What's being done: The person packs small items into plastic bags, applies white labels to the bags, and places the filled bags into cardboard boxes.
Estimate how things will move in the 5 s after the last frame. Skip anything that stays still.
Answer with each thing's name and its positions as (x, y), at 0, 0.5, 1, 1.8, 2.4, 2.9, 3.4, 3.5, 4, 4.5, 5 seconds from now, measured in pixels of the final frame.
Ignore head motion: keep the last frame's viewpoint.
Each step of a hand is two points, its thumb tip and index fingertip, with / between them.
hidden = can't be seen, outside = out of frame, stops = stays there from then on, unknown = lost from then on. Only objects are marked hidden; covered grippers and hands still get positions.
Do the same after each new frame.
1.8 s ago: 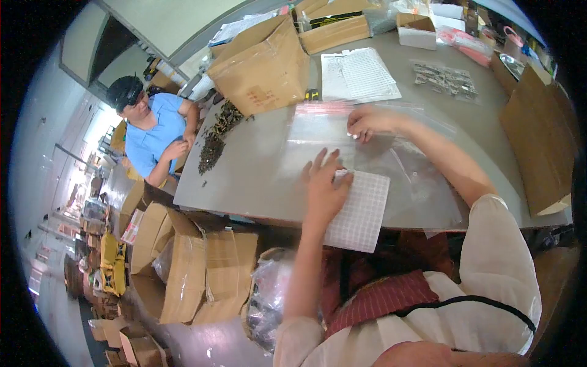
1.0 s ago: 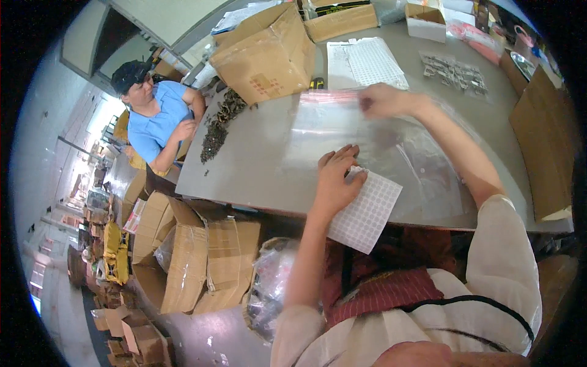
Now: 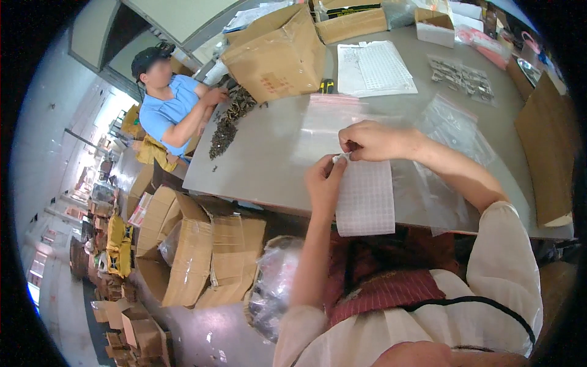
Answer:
white sticker sheet: (365, 196) (365, 196) (366, 196) (382, 204) (372, 194) (370, 197) (369, 193) (370, 198) (377, 213) (376, 207) (376, 208)
clear zip bag: (373, 138) (373, 138) (397, 144) hidden hidden hidden hidden hidden hidden hidden hidden
clear zip bag: hidden hidden hidden (352, 131) (383, 133) (382, 129) (383, 139) (393, 142) hidden hidden hidden
clear zip bag: hidden hidden hidden hidden hidden hidden hidden hidden (341, 135) (378, 136) (394, 134)
left hand: (344, 161)/(340, 164) (335, 157)/(339, 167) (344, 160)/(342, 162) (365, 168)/(364, 155) (353, 160)/(350, 165) (348, 160)/(346, 162) (345, 159)/(344, 159) (348, 160)/(345, 159) (371, 178)/(369, 171) (363, 166)/(360, 163) (367, 175)/(363, 172)
right hand: (354, 159)/(351, 149) (351, 156)/(348, 150) (369, 120)/(371, 120) (383, 123)/(381, 116) (394, 129)/(396, 120) (354, 152)/(352, 147) (357, 129)/(358, 125) (371, 127)/(371, 125) (357, 135)/(360, 134) (377, 119)/(379, 116) (361, 136)/(364, 127)

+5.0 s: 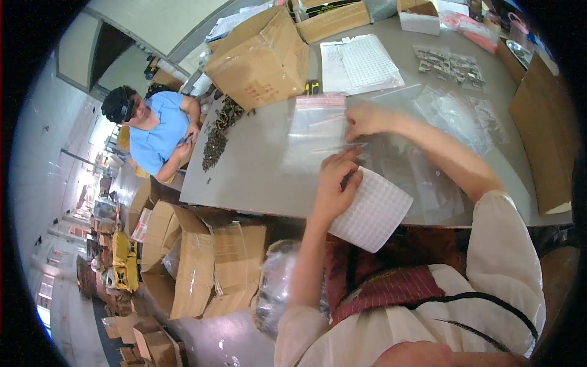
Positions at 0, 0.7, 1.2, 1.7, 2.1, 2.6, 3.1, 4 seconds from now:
white sticker sheet: (371, 209) (373, 218) (372, 217) (414, 240) (422, 247) (420, 247) (370, 234) (416, 229)
clear zip bag: (386, 130) (404, 125) hidden hidden hidden hidden hidden hidden
clear zip bag: (335, 138) (351, 144) (357, 144) (338, 61) (397, 98) (445, 179) hidden hidden
bunch of clear zip bags: (435, 182) (435, 182) (435, 182) (435, 182) (435, 182) (435, 182) (434, 196) (530, 93)
left hand: (360, 176)/(355, 173) (366, 179)/(364, 173) (364, 180)/(360, 175) (401, 210)/(401, 209) (428, 213)/(431, 210) (420, 215)/(419, 213) (344, 211)/(350, 209) (423, 187)/(420, 184)
right hand: (352, 135)/(355, 126) (397, 90)/(392, 86) (353, 123)/(351, 116) (357, 38)/(356, 38) (419, 77)/(414, 73) (484, 178)/(490, 167) (453, 171)/(458, 158) (544, 104)/(543, 91)

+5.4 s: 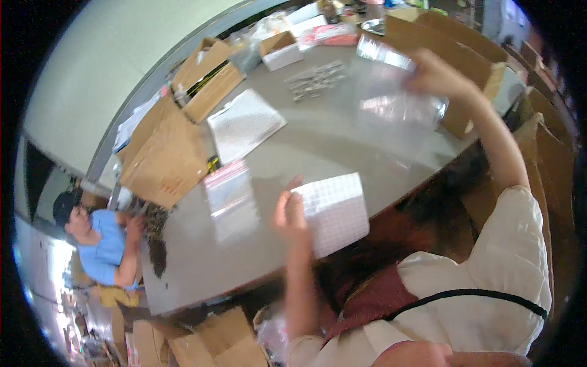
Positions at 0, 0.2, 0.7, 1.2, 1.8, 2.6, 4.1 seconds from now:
white sticker sheet: (333, 213) (329, 217) (322, 217) (329, 215) (303, 252) (288, 247) (305, 235)
bunch of clear zip bags: (396, 96) (439, 31) hidden hidden hidden hidden hidden
left hand: (296, 197)/(298, 187) (296, 201)/(300, 193) (286, 198)/(291, 193) (293, 208)/(290, 205) (276, 239)/(276, 234) (259, 237)/(260, 232) (282, 221)/(285, 220)
right hand: (405, 87)/(390, 70) outside (421, 21)/outside (316, 191)/(304, 186) (284, 231)/(272, 227) (252, 213)/(252, 210) (284, 211)/(281, 209)

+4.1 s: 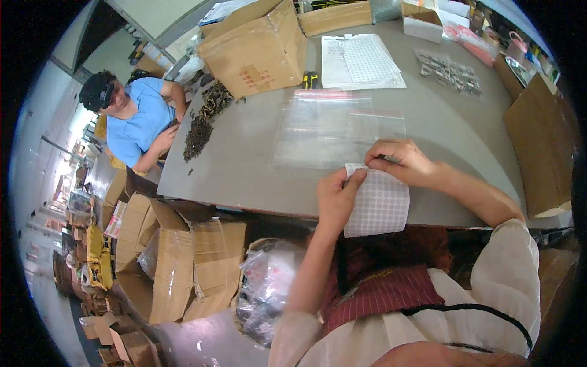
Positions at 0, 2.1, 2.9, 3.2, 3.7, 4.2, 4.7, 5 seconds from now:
white sticker sheet: (377, 201) (374, 203) (377, 207) (380, 213) (363, 208) (339, 209) (335, 185) (329, 189)
clear zip bag: (377, 139) (377, 139) (410, 168) (421, 161) (449, 194) (418, 173) (490, 155) (567, 123)
clear zip bag: hidden hidden hidden (357, 171) (363, 169) (348, 162) (343, 137) (347, 140)
left hand: (363, 173)/(364, 174) (361, 173)/(356, 175) (368, 177)/(361, 173) (378, 185)/(376, 172) (370, 185)/(371, 163) (348, 177)/(355, 167) (333, 146)/(334, 132) (334, 150)/(336, 131)
right hand: (374, 166)/(371, 162) (349, 128)/(347, 123) (408, 142)/(398, 129) (412, 137)/(411, 130) (420, 164)/(413, 156) (378, 139)/(375, 136) (497, 126)/(489, 104) unknown

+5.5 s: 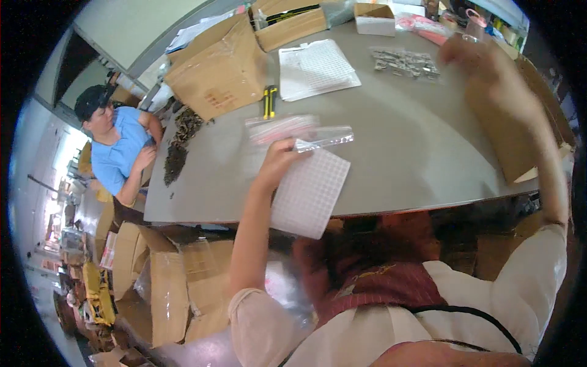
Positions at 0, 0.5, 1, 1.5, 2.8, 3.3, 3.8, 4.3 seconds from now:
white sticker sheet: (310, 193) (325, 191) (325, 191) (317, 191) (322, 197) (313, 187) (293, 188) (320, 192)
stack of clear zip bags: (280, 139) (282, 142) (282, 142) (282, 142) (282, 142) (286, 142) (284, 137) (303, 139)
clear zip bag: (324, 147) (311, 148) (308, 147) (309, 143) (326, 148) (364, 140) (534, 105) hidden
left hand: (308, 155)/(311, 151) (303, 156)/(304, 152) (299, 155)/(307, 156) (299, 156)/(305, 159) (303, 166)/(298, 165) (288, 157)/(286, 156) (288, 156)/(289, 150) (317, 155)/(311, 156)
right hand: (459, 76)/(450, 63) (311, 155)/(303, 144) (307, 152)/(306, 148) (306, 150)/(305, 148) (343, 139)/(341, 135) (380, 122)/(378, 113) (540, 73)/(535, 64) (487, 76)/(471, 59)

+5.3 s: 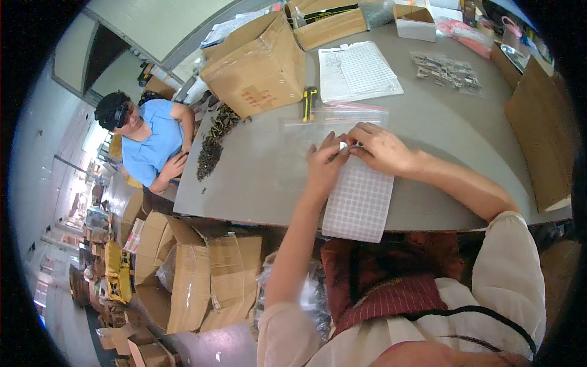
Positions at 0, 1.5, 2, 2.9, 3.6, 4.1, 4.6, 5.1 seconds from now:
white sticker sheet: (359, 197) (353, 200) (355, 199) (347, 202) (357, 198) (355, 203) (363, 197) (367, 200)
clear zip bag: (361, 138) (361, 138) (361, 138) (361, 138) (397, 156) (552, 88) hidden hidden
left hand: (348, 153)/(349, 152) (335, 164)/(335, 166) (335, 165)/(343, 160) (327, 166)/(333, 165) (346, 160)/(350, 158) (350, 160)/(358, 149) (356, 157)/(363, 145) (353, 159)/(359, 145)
right hand: (356, 151)/(353, 143) (360, 155)/(359, 152) (353, 148)/(353, 143) (368, 169)/(364, 164) (388, 138)/(383, 124) unknown

